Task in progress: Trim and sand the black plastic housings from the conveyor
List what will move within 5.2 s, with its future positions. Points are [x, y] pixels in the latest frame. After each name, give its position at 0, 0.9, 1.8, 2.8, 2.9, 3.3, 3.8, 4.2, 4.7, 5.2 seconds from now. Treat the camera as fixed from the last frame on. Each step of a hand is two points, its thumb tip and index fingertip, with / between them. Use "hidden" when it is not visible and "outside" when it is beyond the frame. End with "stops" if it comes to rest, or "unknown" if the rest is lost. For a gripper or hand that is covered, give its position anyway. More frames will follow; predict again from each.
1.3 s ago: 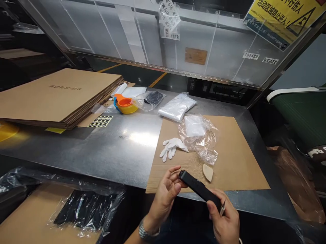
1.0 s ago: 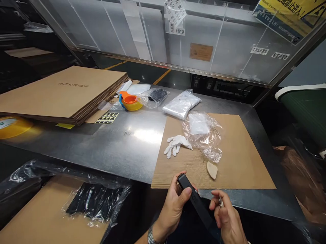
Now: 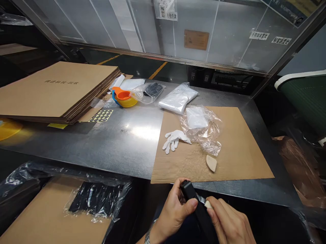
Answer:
black plastic housing: [198, 209] [198, 209] [198, 209] [200, 219] [199, 218] [198, 208] [207, 189] [212, 209] [213, 210] [212, 207]
white utility knife: [208, 205] [210, 201] [207, 202] [211, 177] [218, 174] [240, 167] [233, 167] stops
left hand: [196, 201]/[191, 183] [199, 202]/[193, 186] [199, 205]/[194, 188] [201, 217]/[201, 201] [201, 214]/[200, 198] [197, 214]/[198, 191] [187, 183]/[195, 183] [193, 231]/[201, 202] [195, 236]/[194, 216] [196, 233]/[190, 212]
right hand: [212, 210]/[205, 201] [214, 206]/[206, 201] [211, 205]/[205, 196] [203, 176]/[204, 185] [211, 171]/[210, 178] [231, 160]/[230, 157] [219, 199]/[214, 185] [232, 212]/[220, 201] [231, 211]/[221, 202] [230, 207]/[222, 198]

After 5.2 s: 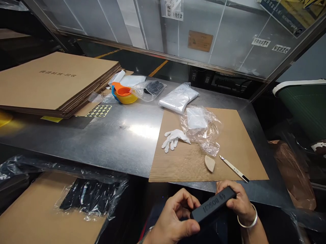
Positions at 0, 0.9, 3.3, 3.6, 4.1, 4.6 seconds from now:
black plastic housing: [213, 205] [200, 190] [194, 167] stops
small clear plastic bag: hidden hidden [202, 134] [203, 153] [195, 164] [188, 162]
left hand: [197, 230]/[190, 210] [195, 224]/[184, 210] [190, 159]/[191, 162] [202, 154]/[201, 150] [199, 167]/[195, 171] [185, 167]/[182, 161]
right hand: [229, 206]/[220, 197] [212, 180]/[204, 173] [205, 132]/[203, 132] [208, 151]/[204, 153] [201, 168]/[205, 173] [195, 168]/[197, 174]

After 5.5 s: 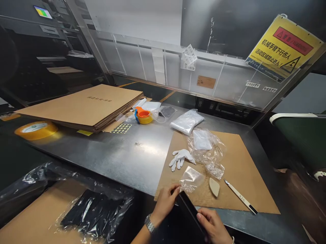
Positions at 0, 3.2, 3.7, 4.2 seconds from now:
black plastic housing: hidden outside outside [230, 170]
right hand: [197, 213]/[195, 226] [271, 164]/[265, 161] outside [229, 194]/[230, 174]

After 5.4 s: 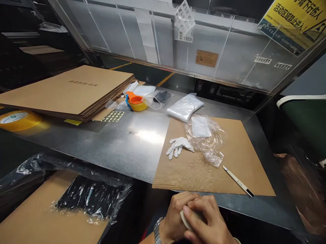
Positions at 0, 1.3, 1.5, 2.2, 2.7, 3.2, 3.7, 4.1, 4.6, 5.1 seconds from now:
black plastic housing: [196, 218] [193, 231] [191, 231] [188, 210] [183, 203] [185, 200] [183, 193] [173, 188] stops
white utility knife: [238, 181] [238, 181] [238, 181] [238, 181] [238, 181] [238, 181] [235, 180] [197, 222] [191, 230] [192, 231]
beige sanding pad: [185, 220] [198, 201] [189, 216] [186, 225] [183, 228] [209, 172] stops
left hand: [202, 212]/[205, 211] [191, 190]/[208, 221] [193, 191]/[209, 215] [192, 180]/[202, 182] [182, 180]/[188, 188] [192, 189]/[189, 182] [177, 176]/[192, 181] [165, 173]/[180, 174] [163, 174]/[169, 163] [162, 178]/[167, 162]
right hand: [197, 228]/[189, 205] [203, 211]/[195, 198] [202, 218]/[193, 205] [191, 236]/[184, 220] [191, 237]/[184, 229] [209, 172]/[209, 165] [233, 177]/[231, 179] [195, 225]/[195, 243] [188, 228]/outside [188, 227]/outside

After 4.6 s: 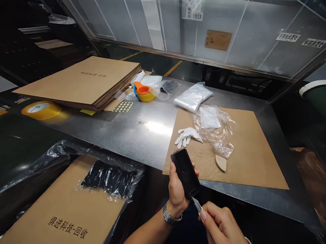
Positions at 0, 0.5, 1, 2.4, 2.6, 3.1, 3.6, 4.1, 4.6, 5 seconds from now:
black plastic housing: [185, 174] [186, 174] [183, 174] [177, 176] [180, 173] [186, 175] [186, 176] [189, 177] [190, 178] [192, 176]
white utility knife: [202, 213] [203, 214] [203, 214] [200, 207] [206, 202] [210, 201] [210, 203] [214, 201] [212, 201] [210, 212]
left hand: [174, 161]/[179, 151] [173, 164]/[177, 150] [169, 167]/[170, 153] [164, 177]/[160, 159] [167, 166]/[170, 154] [175, 161]/[183, 153] [176, 162]/[180, 152] [181, 161]/[185, 153] [183, 161]/[186, 154] [183, 167]/[186, 153]
right hand: [199, 211]/[203, 230] [199, 211]/[207, 233] [197, 211]/[201, 229] [207, 211]/[201, 200] [212, 209]/[205, 197] [214, 209]/[209, 192] [215, 209]/[210, 194] [219, 207]/[213, 196] [221, 208]/[213, 199] [205, 208]/[202, 228]

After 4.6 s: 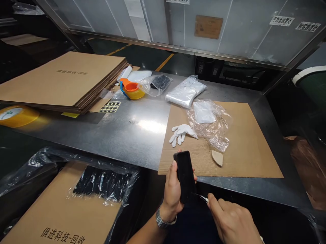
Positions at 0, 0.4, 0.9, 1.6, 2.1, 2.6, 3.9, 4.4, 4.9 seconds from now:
black plastic housing: [185, 177] [186, 176] [192, 177] [202, 194] [206, 208] [198, 192] [201, 196] [203, 200] [200, 168]
white utility knife: [208, 201] [207, 211] [241, 168] [247, 170] [247, 170] [247, 170] [247, 170] [247, 170] hidden
left hand: [177, 160]/[180, 153] [176, 168]/[180, 152] [186, 161]/[199, 170] [199, 173]/[210, 184] [203, 179]/[221, 209] [192, 169]/[205, 176] [202, 174]/[207, 178] [203, 178]/[212, 185] [195, 152]/[201, 155]
right hand: [217, 207]/[209, 197] [202, 206]/[199, 226] [237, 162]/[235, 160] [196, 208]/[195, 195] [213, 176]/[208, 178] [203, 209]/[204, 182] [208, 207]/[209, 211] [215, 183]/[213, 185] [224, 139]/[223, 144]

